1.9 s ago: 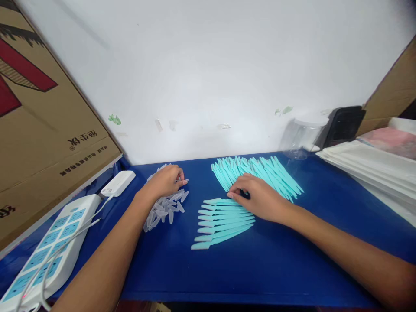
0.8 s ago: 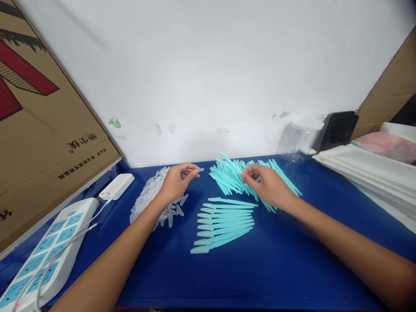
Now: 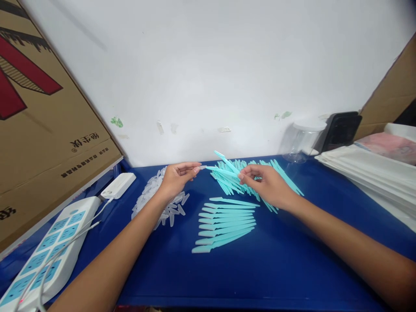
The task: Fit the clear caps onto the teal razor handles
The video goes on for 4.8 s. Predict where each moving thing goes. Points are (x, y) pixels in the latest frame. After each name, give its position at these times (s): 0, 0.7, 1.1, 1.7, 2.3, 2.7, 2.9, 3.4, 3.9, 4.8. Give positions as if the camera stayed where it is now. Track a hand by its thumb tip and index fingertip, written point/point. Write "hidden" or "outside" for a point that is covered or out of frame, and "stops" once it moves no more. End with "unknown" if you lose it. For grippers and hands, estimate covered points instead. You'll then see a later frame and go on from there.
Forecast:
teal razor handle: (229, 172) (228, 173) (227, 178) (229, 196) stops
teal razor handle: (231, 166) (232, 164) (229, 169) (228, 175) (229, 176) (229, 176) (229, 176) (227, 175) (225, 175) (223, 174)
clear plastic cap: (203, 167) (206, 171) (209, 175) (213, 192) (216, 197) stops
clear plastic cap: hidden hidden hidden hidden hidden hidden hidden (197, 181) (202, 173) (199, 169)
left hand: (202, 170)/(201, 165) (203, 173)/(203, 168) (209, 178)/(208, 173) (213, 188)/(211, 192) (191, 182)/(184, 185) (192, 198)/(182, 195) (193, 200)/(184, 198) (203, 181)/(202, 178) (201, 176)/(201, 175) (201, 172)/(200, 169)

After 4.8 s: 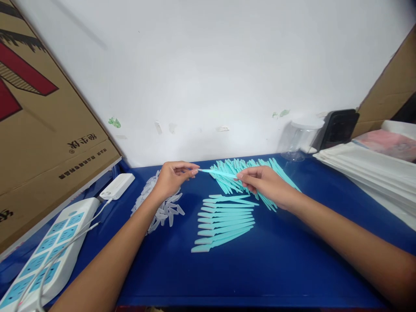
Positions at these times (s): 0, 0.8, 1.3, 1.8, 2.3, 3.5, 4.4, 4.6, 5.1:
teal razor handle: (222, 173) (224, 179) (226, 183) (224, 185) (225, 199) (225, 199) (230, 207) stops
clear plastic cap: (198, 169) (202, 173) (209, 179) (210, 185) (211, 200) (212, 198) (210, 206) stops
row of capped teal razors: (224, 224) (224, 224) (224, 224) (224, 224) (224, 224) (225, 231) (226, 238) stops
left hand: (200, 171)/(199, 169) (201, 174)/(202, 171) (209, 181)/(209, 177) (209, 183)/(208, 185) (214, 204)/(210, 205) (216, 201)/(212, 199) (209, 190)/(207, 192) (194, 176)/(193, 178) (188, 174)/(185, 177)
right hand: (236, 175)/(242, 186) (236, 183)/(236, 185) (235, 186)/(231, 188) (233, 185)/(238, 193) (236, 202)/(239, 205) (236, 201)/(238, 203) (235, 188)/(237, 187) (236, 188)/(238, 183) (243, 187)/(245, 191)

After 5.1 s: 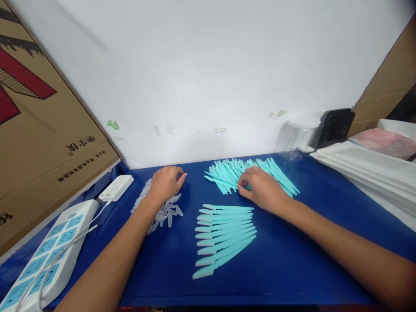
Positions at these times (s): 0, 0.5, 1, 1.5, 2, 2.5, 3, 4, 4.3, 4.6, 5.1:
teal razor handle: hidden (224, 177) (219, 175) (218, 179) (217, 180) (216, 180) (216, 178) (217, 176) (215, 184) (215, 187) (215, 190)
teal razor handle: hidden (221, 171) (221, 172) (221, 178) (221, 178) (220, 179) (219, 176) (224, 167) (222, 174) (221, 177) (218, 180)
clear plastic cap: hidden hidden hidden (192, 172) (192, 173) (191, 174) (196, 175) (198, 175) (197, 186) (197, 189) (197, 193)
left hand: (187, 175)/(183, 178) (181, 180)/(176, 180) (186, 179)/(183, 182) (192, 171)/(194, 172) (193, 170)/(192, 171) (193, 171)/(193, 172) (196, 173)/(194, 172) (176, 203)/(171, 199) (186, 182)/(182, 182) (193, 176)/(195, 174) (197, 178)/(194, 174)
right hand: (241, 187)/(243, 191) (238, 179)/(240, 183) (235, 181)/(237, 184) (236, 185)/(239, 189) (235, 185)/(239, 190) (235, 186)/(239, 191) (231, 179)/(235, 186) (237, 172)/(240, 180) (235, 178)/(239, 186) (235, 180)/(238, 188) (234, 182)/(239, 191)

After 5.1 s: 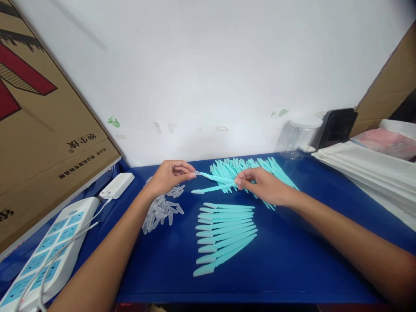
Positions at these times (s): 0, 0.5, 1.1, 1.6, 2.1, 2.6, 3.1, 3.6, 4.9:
teal razor handle: (216, 188) (216, 188) (214, 190) (217, 193) (220, 200) (222, 199) (226, 203) stops
teal razor handle: (219, 179) (219, 179) (221, 180) (221, 183) (222, 195) (222, 194) (223, 198) (226, 199) (226, 199)
clear plastic cap: (198, 192) (198, 193) (196, 194) (200, 197) (201, 199) (205, 199) (208, 202) stops
clear plastic cap: (194, 173) (196, 175) (206, 178) (208, 182) (208, 195) stops
left hand: (198, 176)/(195, 172) (197, 175)/(196, 173) (205, 177)/(203, 176) (208, 182)/(206, 180) (208, 194)/(207, 194) (209, 199)/(208, 195) (212, 196)/(209, 196) (188, 172)/(186, 173) (199, 182)/(195, 181)
right hand: (235, 181)/(240, 189) (235, 182)/(240, 190) (233, 182)/(238, 190) (236, 184)/(240, 192) (239, 194)/(242, 198) (237, 193)/(238, 198) (235, 192)/(236, 197) (239, 184)/(240, 187) (236, 179)/(239, 184)

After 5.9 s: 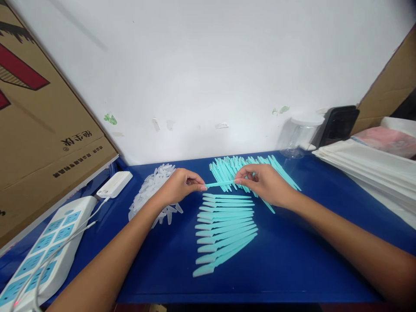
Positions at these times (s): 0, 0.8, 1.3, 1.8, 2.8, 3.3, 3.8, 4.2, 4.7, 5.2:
teal razor handle: (222, 184) (225, 196) stops
teal razor handle: hidden hidden hidden hidden (214, 178) (214, 172) (233, 173) (231, 174) stops
teal razor handle: hidden hidden hidden hidden (215, 175) (216, 171) (235, 170) stops
clear plastic cap: (207, 185) (210, 196) stops
clear plastic cap: hidden hidden hidden hidden hidden (189, 176) (201, 170) (201, 172) (203, 173) (206, 171)
left hand: (208, 188)/(206, 189) (211, 201)/(210, 201) (186, 180)/(183, 180) (188, 187)/(181, 187) (189, 188)/(181, 188) (193, 179)/(187, 180) (203, 173)/(203, 171) (205, 171)/(203, 168) (204, 172)/(206, 171) (206, 173)/(206, 168)
right hand: (235, 180)/(238, 184) (242, 203)/(246, 208) (240, 180)/(244, 180) (221, 180)/(226, 180) (212, 182)/(218, 179) (218, 177)/(224, 179) (238, 178)/(243, 179) (240, 177)/(239, 182) (240, 174)/(240, 184) (239, 174)/(240, 186)

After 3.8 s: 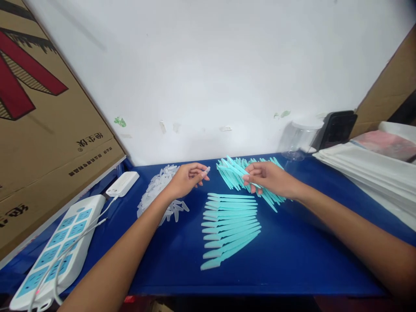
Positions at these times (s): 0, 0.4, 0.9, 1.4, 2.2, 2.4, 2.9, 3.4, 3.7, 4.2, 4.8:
teal razor handle: (237, 173) (235, 174) (234, 174) (233, 174) (232, 175) (232, 178) (232, 178) (233, 179) (233, 180) (234, 185) (232, 192)
teal razor handle: (239, 171) (238, 170) (239, 168) (238, 169) (237, 169) (237, 171) (237, 171) (238, 170) (237, 171) (234, 178) (232, 183)
teal razor handle: (242, 169) (240, 168) (241, 166) (241, 167) (240, 168) (239, 170) (239, 169) (241, 169) (239, 170) (238, 175) (236, 179)
clear plastic cap: (206, 171) (206, 172) (208, 173) (211, 172) (213, 173) (216, 177) (217, 178) (219, 178) (219, 182) (221, 188) (220, 196)
clear plastic cap: hidden hidden hidden hidden hidden hidden hidden hidden (190, 184) (206, 174) (216, 182)
left hand: (209, 173)/(208, 172) (211, 171)/(208, 168) (210, 172)/(211, 171) (211, 173)/(211, 169) (213, 175)/(214, 171) (217, 179)/(218, 176) (207, 175)/(206, 173) (187, 189)/(175, 189) (194, 188)/(185, 189) (207, 173)/(206, 175) (214, 180)/(214, 180)
right hand: (242, 178)/(246, 179) (244, 177)/(243, 182) (244, 174)/(244, 184) (243, 174)/(243, 185) (243, 176)/(243, 185) (241, 179)/(242, 188) (242, 178)/(242, 185) (243, 176)/(245, 184) (243, 178)/(244, 185) (242, 180)/(244, 190) (241, 184)/(248, 197)

